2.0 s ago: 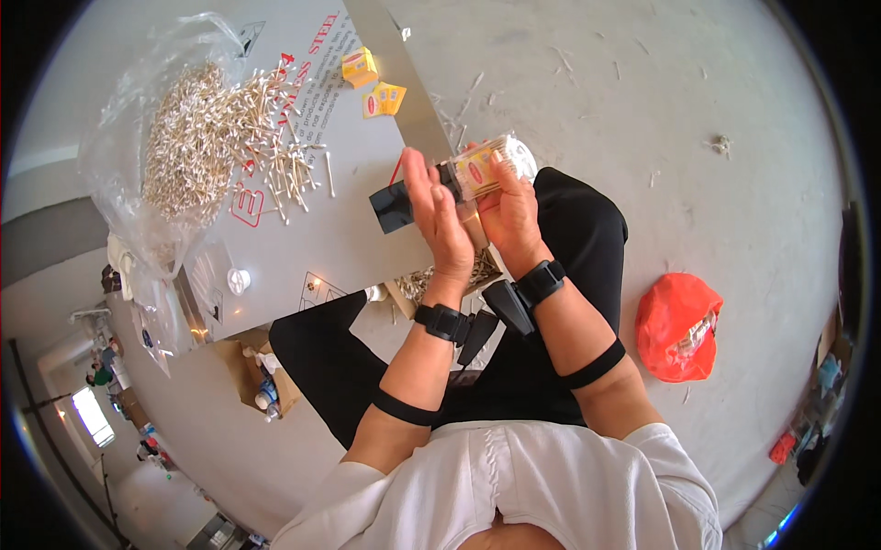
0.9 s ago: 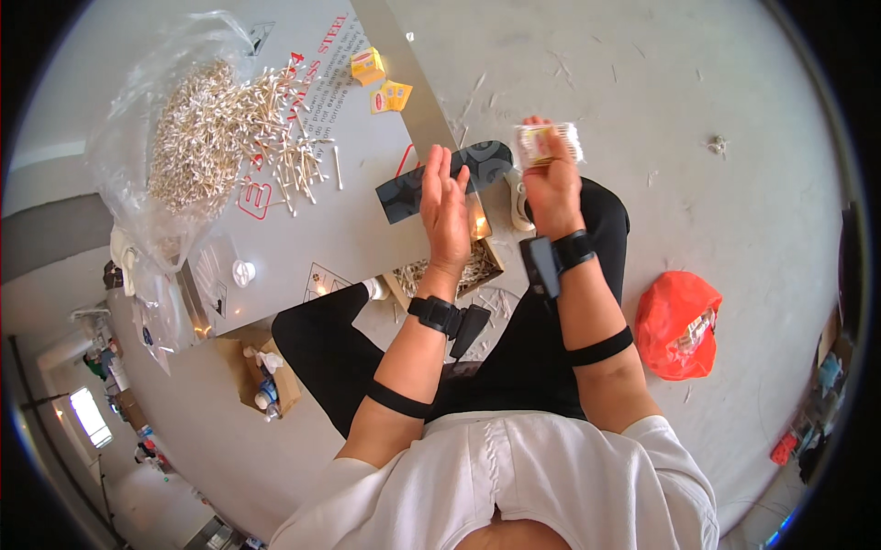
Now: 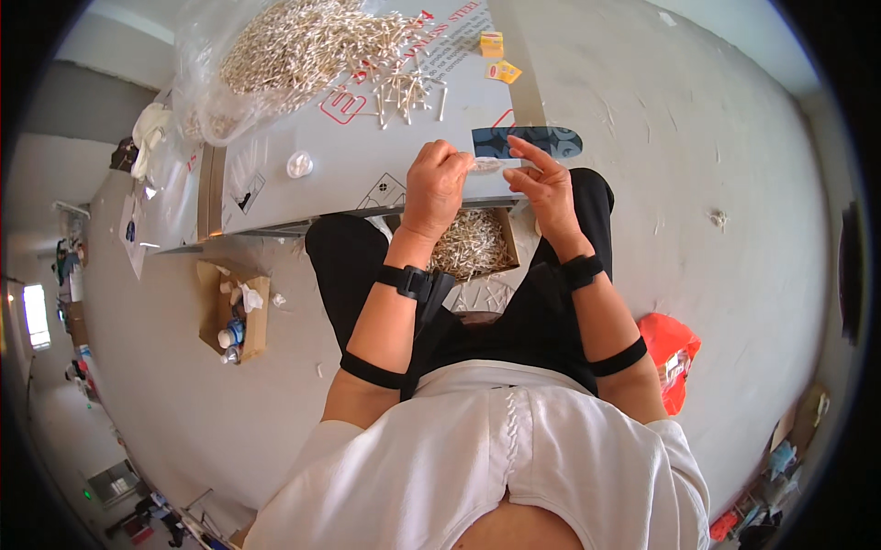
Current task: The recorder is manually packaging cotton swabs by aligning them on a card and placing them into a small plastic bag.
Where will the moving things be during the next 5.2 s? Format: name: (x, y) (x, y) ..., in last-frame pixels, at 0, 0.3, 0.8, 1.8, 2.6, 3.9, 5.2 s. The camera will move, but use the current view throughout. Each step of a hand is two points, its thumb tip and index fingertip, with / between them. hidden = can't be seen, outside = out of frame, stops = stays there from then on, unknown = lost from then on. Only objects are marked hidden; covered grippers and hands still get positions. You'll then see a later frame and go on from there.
small clear bag of cotton swabs with yellow label: (487, 165) (480, 170) (471, 167) (478, 155) (465, 165) stops
left hand: (468, 165)/(469, 161) (473, 175)/(473, 166) (468, 160)/(463, 163) (470, 149)/(461, 151) (460, 196)/(456, 172) (458, 201)/(465, 165) (449, 190)/(456, 177)
right hand: (510, 166)/(510, 141) (488, 171)/(489, 163) (473, 161)/(476, 161) (486, 152)/(497, 152) (482, 189)/(484, 186) stops

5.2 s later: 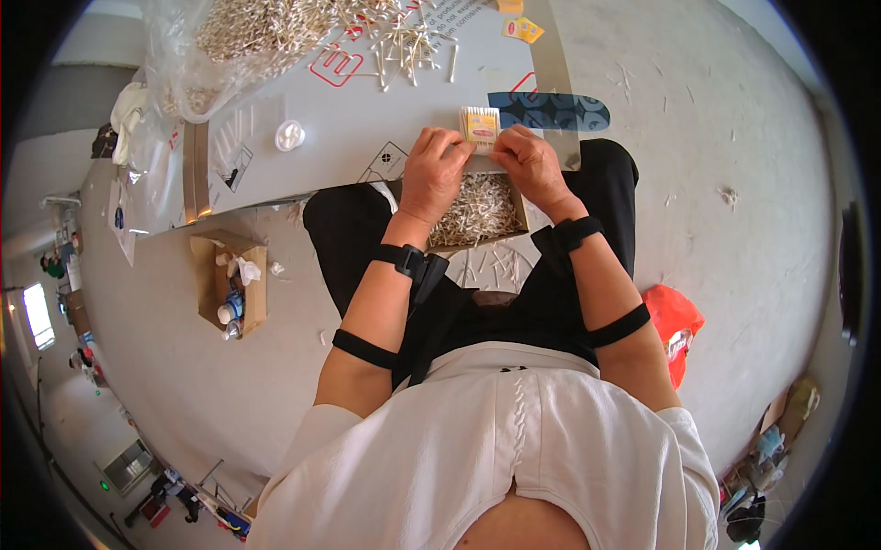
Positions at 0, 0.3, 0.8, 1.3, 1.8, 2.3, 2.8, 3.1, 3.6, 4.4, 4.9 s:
small clear bag of cotton swabs with yellow label: (479, 128) (483, 126) (491, 130) (499, 148) (492, 147) (492, 139) (493, 142) (497, 143) (501, 140) (500, 144) (502, 175)
left hand: (462, 160)/(471, 147) (463, 154)/(470, 150) (467, 123)/(472, 115) (471, 135)/(476, 126) (477, 123)/(475, 125) (474, 125)/(474, 124) (473, 130)/(479, 123) (491, 133)/(491, 131) (497, 132)/(497, 130) (490, 144)/(493, 136) (486, 159)/(486, 159)
right hand: (494, 155)/(502, 152) (493, 154)/(500, 151) (511, 121)/(515, 121) (525, 131)/(530, 129) (513, 129)/(517, 127) (512, 132)/(515, 130) (506, 130)/(502, 125) (505, 136)/(501, 133) (507, 142)/(504, 129) (514, 139)/(511, 133) (507, 161)/(509, 151)

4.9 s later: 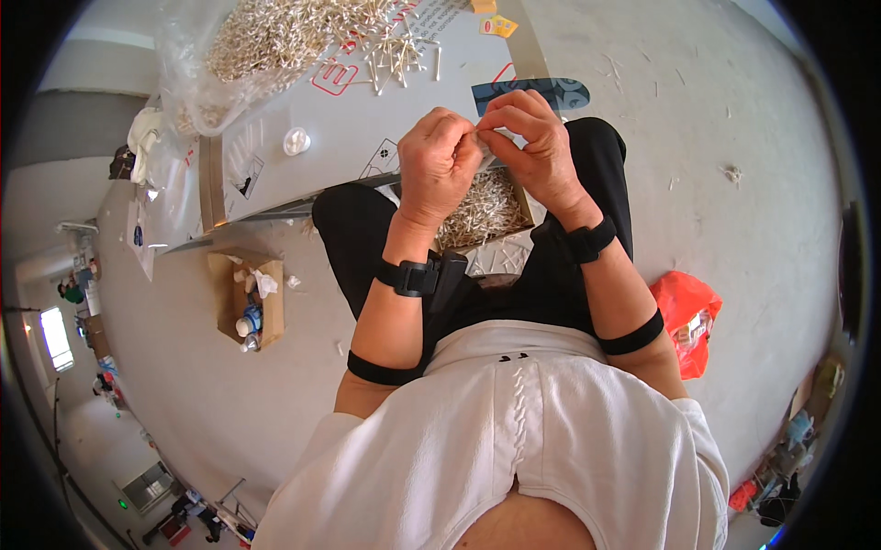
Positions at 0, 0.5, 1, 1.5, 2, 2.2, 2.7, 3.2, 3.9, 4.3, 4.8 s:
small clear bag of cotton swabs with yellow label: (483, 148) (479, 162) (502, 149) (517, 207) (515, 219) (510, 216) (505, 224) (515, 193) (509, 184) (504, 180) (499, 193)
left hand: (467, 137)/(466, 135) (444, 145)/(444, 146) (472, 191)/(486, 184) (532, 242)/(521, 190) (537, 245)/(533, 206) (540, 247)/(532, 207) (543, 248)/(540, 212) (515, 219)/(506, 184) (499, 202)/(493, 175) (493, 194)/(487, 173) (496, 211)/(499, 176)
right hand: (486, 136)/(486, 126) (518, 142)/(520, 137) (530, 134)/(481, 162) (503, 214)/(491, 185) (499, 223)/(486, 190) (499, 221)/(484, 191) (493, 221)/(479, 189) (499, 205)/(487, 174) (501, 199)/(490, 173) stops

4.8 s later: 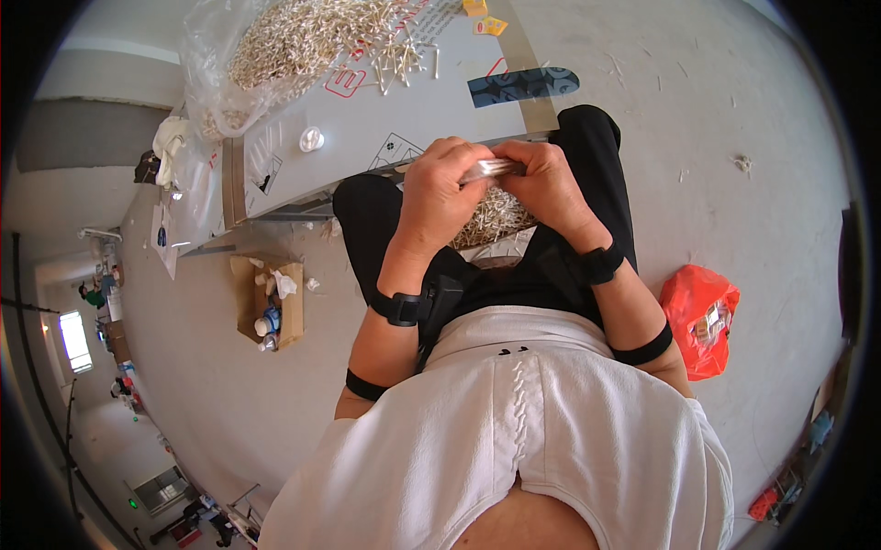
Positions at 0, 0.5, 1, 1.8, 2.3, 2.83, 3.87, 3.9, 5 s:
small clear bag of cotton swabs with yellow label: (490, 169) (461, 147) (475, 161) (479, 157) (484, 145) (484, 176) hidden hidden hidden
left hand: (488, 185)/(486, 150) (467, 159)/(448, 132) (481, 173)/(472, 141) (488, 173)/(476, 143) (473, 163)/(466, 137) (470, 161)/(480, 150) (493, 170)/(499, 165) (492, 172)/(498, 168) (411, 92)/(387, 80)
right hand: (498, 176)/(487, 155) (491, 166)/(497, 146) (491, 179)/(487, 148) (498, 169)/(496, 142) (501, 154)/(500, 139) (496, 176)/(504, 168) (729, 288)/(729, 287) (719, 274)/(719, 273) (455, 71)/(444, 62)

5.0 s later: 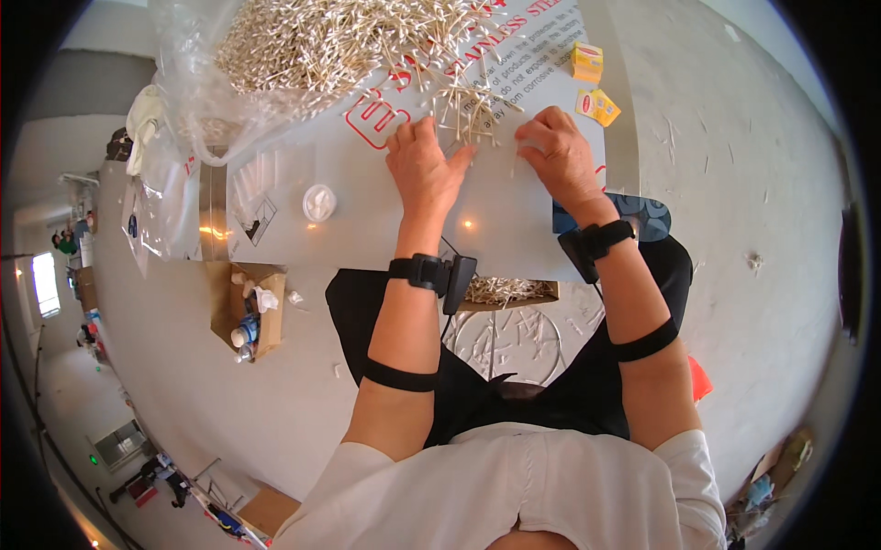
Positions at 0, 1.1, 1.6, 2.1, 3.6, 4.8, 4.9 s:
small bunch of loose cotton swabs: (471, 110) (514, 166) (511, 176) (506, 150) (488, 150) (491, 177) (491, 178)
left hand: (461, 151)/(433, 125) (502, 206)/(503, 175) (504, 187)/(497, 145) (493, 159)/(492, 131) (460, 162)/(465, 148) (468, 163)/(475, 157) (452, 159)/(455, 152)
right hand: (529, 145)/(520, 129) (529, 110)/(531, 104) (526, 158)/(524, 157) (537, 159)/(530, 144) (501, 159)/(491, 139) (515, 180)/(512, 173) (515, 181)/(512, 174)

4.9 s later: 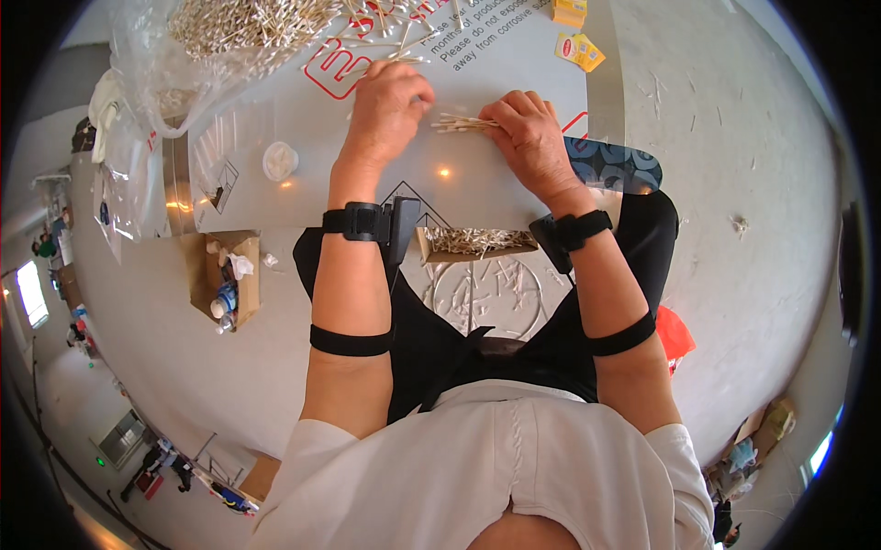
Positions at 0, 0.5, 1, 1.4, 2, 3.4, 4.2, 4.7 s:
small bunch of loose cotton swabs: (464, 124) (501, 128) (494, 138) (489, 140) (491, 145) (486, 143) (497, 154) (497, 154)
left hand: (421, 105)/(425, 97) (499, 149)/(491, 99) (498, 154)/(481, 100) (462, 124)/(458, 99) (463, 124)/(462, 122) (435, 122)/(420, 92) (463, 73)/(464, 57) (480, 129)/(485, 126)
right hand: (490, 127)/(487, 119) (534, 120)/(537, 93) (548, 141)/(553, 118) (545, 149)/(552, 130) (556, 162)/(555, 156) (548, 134)/(545, 108) (532, 72)/(513, 57) (549, 95)/(539, 82)

